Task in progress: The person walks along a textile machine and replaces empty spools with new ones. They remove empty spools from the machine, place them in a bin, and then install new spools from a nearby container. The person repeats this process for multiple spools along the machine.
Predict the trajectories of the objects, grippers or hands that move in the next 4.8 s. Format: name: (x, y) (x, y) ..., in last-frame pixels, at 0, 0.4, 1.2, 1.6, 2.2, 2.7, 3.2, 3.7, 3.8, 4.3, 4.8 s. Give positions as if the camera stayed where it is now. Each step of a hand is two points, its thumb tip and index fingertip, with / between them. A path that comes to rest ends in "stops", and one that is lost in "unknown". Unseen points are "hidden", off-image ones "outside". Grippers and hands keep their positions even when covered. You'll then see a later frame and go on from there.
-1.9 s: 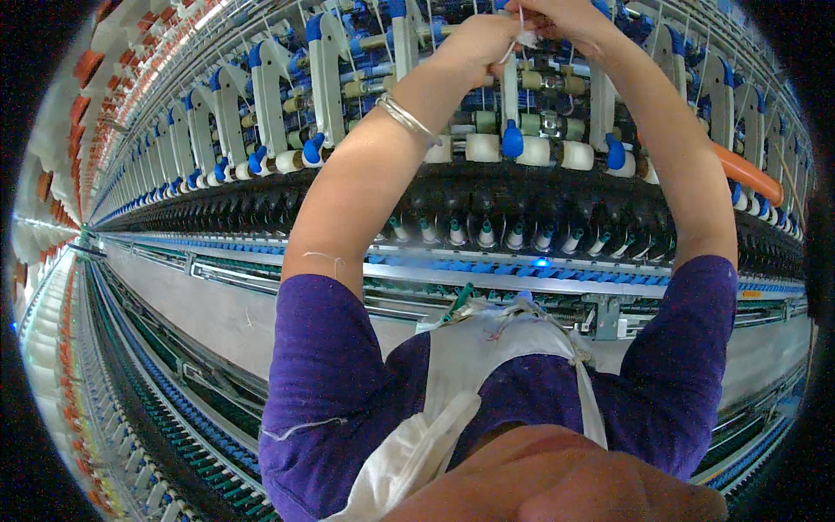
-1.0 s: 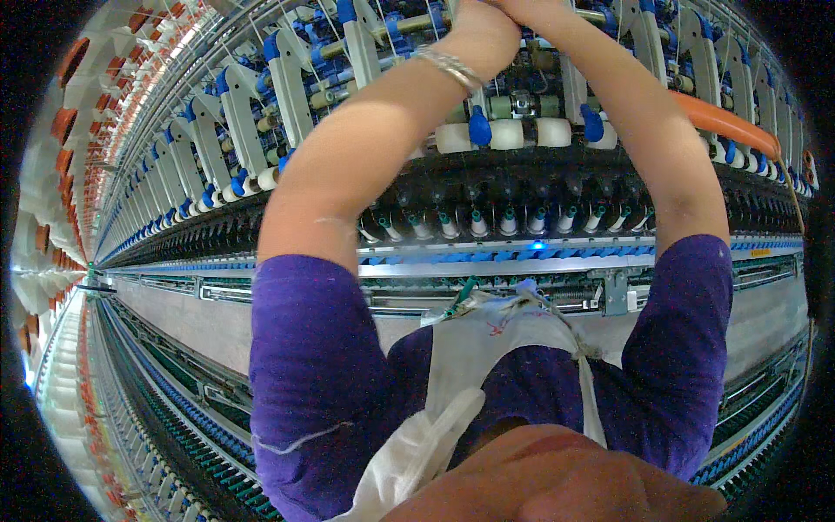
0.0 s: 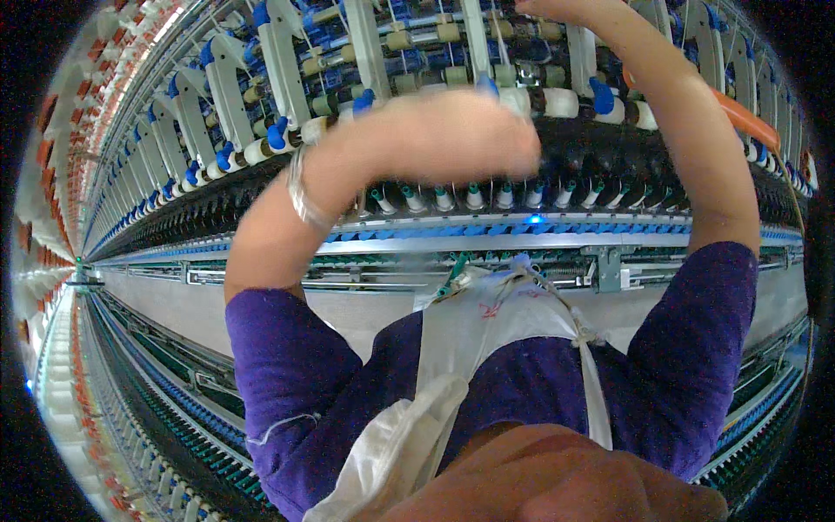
strand of white cotton roving: hidden hidden (567, 234) (503, 300) hidden hidden hidden hidden hidden hidden hidden
left hand: (497, 162)/(488, 165) (473, 335)/(480, 328) (578, 271)/(585, 258) (508, 320)/(505, 317) (528, 307)/(525, 304) (403, 271)/(405, 283) (462, 273)/(461, 279) (492, 271)/(490, 275) (496, 273)/(493, 276) (474, 276)/(473, 277) (534, 214)/(528, 200)
right hand: (528, 9)/(550, 14) (564, 59)/(562, 57) (579, 258)/(564, 233) (622, 269)/(615, 268) (566, 50)/(565, 49) (537, 25)/(535, 24) (526, 8)/(535, 7) (573, 56)/(575, 52) (576, 61)/(579, 56) (561, 53)/(546, 32) (565, 272)/(569, 262)

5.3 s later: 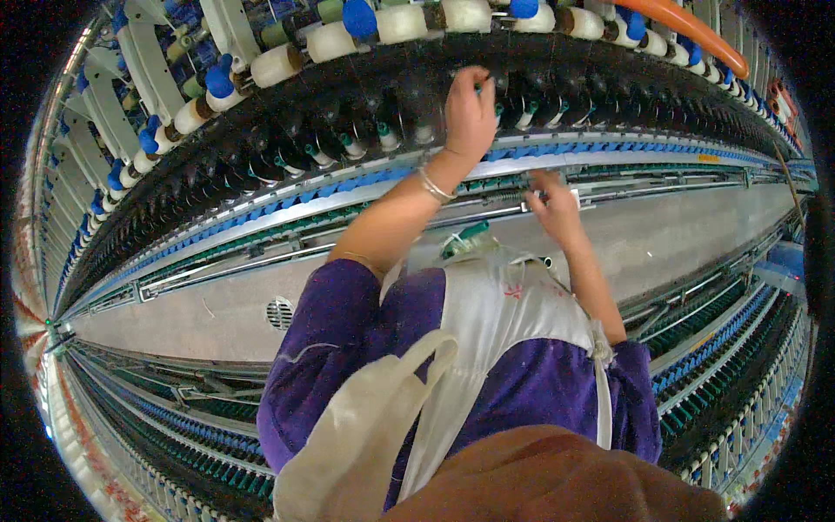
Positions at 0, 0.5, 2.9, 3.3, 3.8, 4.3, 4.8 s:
white yarn bobbin on green tube: (488, 102) (500, 167) (428, 239) (396, 247) (320, 257) (318, 245) (315, 212)
left hand: (493, 88)/(484, 79) (495, 205)/(481, 131) (444, 231)/(438, 240) (405, 230)/(408, 243) (335, 225)/(346, 238) (289, 206)/(305, 216) (299, 194)/(304, 198)
right hand: (526, 196)/(533, 167) (520, 137)/(511, 129) outside outside (569, 86)/(564, 70) (492, 155)/(489, 141) (486, 141)/(477, 126)

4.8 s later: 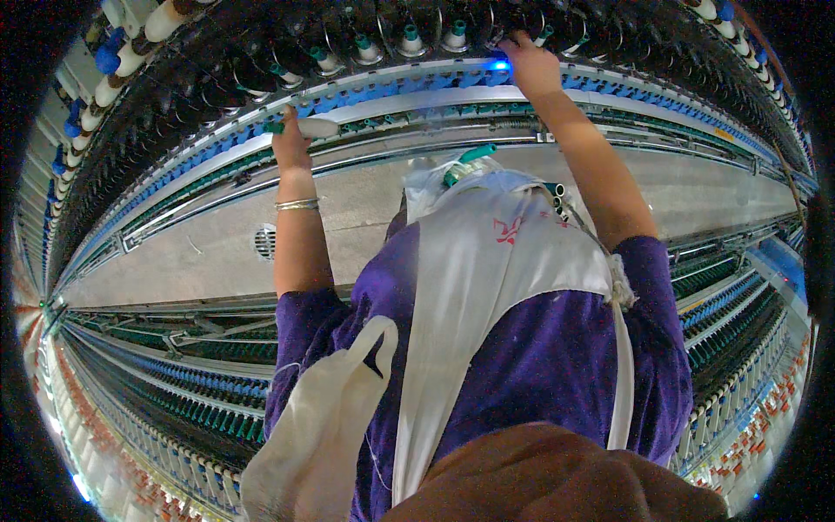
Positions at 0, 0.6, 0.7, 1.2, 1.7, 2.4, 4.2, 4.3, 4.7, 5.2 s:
white yarn bobbin on green tube: (308, 128) (524, 68) (526, 39) hidden hidden (500, 29) (500, 29) (500, 29) hidden hidden
left hand: (290, 108)/(295, 113) (543, 75)/(527, 44) (550, 47)/(531, 20) (504, 19)/(484, 4) (529, 37)/(532, 33) (516, 77)/(526, 75) (557, 146)/(567, 146) (565, 144)/(575, 142) (692, 222)/(704, 195) (722, 192)/(722, 181)
right hand: (513, 58)/(503, 42) outside/(600, 44) outside/(586, 31) outside (600, 18)/(587, 30) (522, 94)/(501, 96) unknown

